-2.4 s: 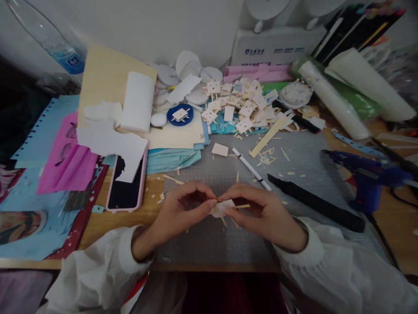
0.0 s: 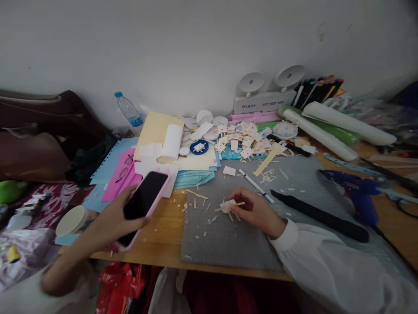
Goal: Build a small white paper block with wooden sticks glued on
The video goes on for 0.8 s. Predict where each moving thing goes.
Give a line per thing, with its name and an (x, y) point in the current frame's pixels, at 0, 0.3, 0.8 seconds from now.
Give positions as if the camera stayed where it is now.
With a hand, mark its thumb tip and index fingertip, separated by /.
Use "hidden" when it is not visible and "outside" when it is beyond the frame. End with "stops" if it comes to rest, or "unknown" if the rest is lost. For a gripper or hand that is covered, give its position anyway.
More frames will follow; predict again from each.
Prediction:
smartphone in pink case: (141, 208) (161, 184) (163, 183)
left hand: (148, 214)/(141, 188) (171, 188)/(154, 180) (172, 179)/(152, 179)

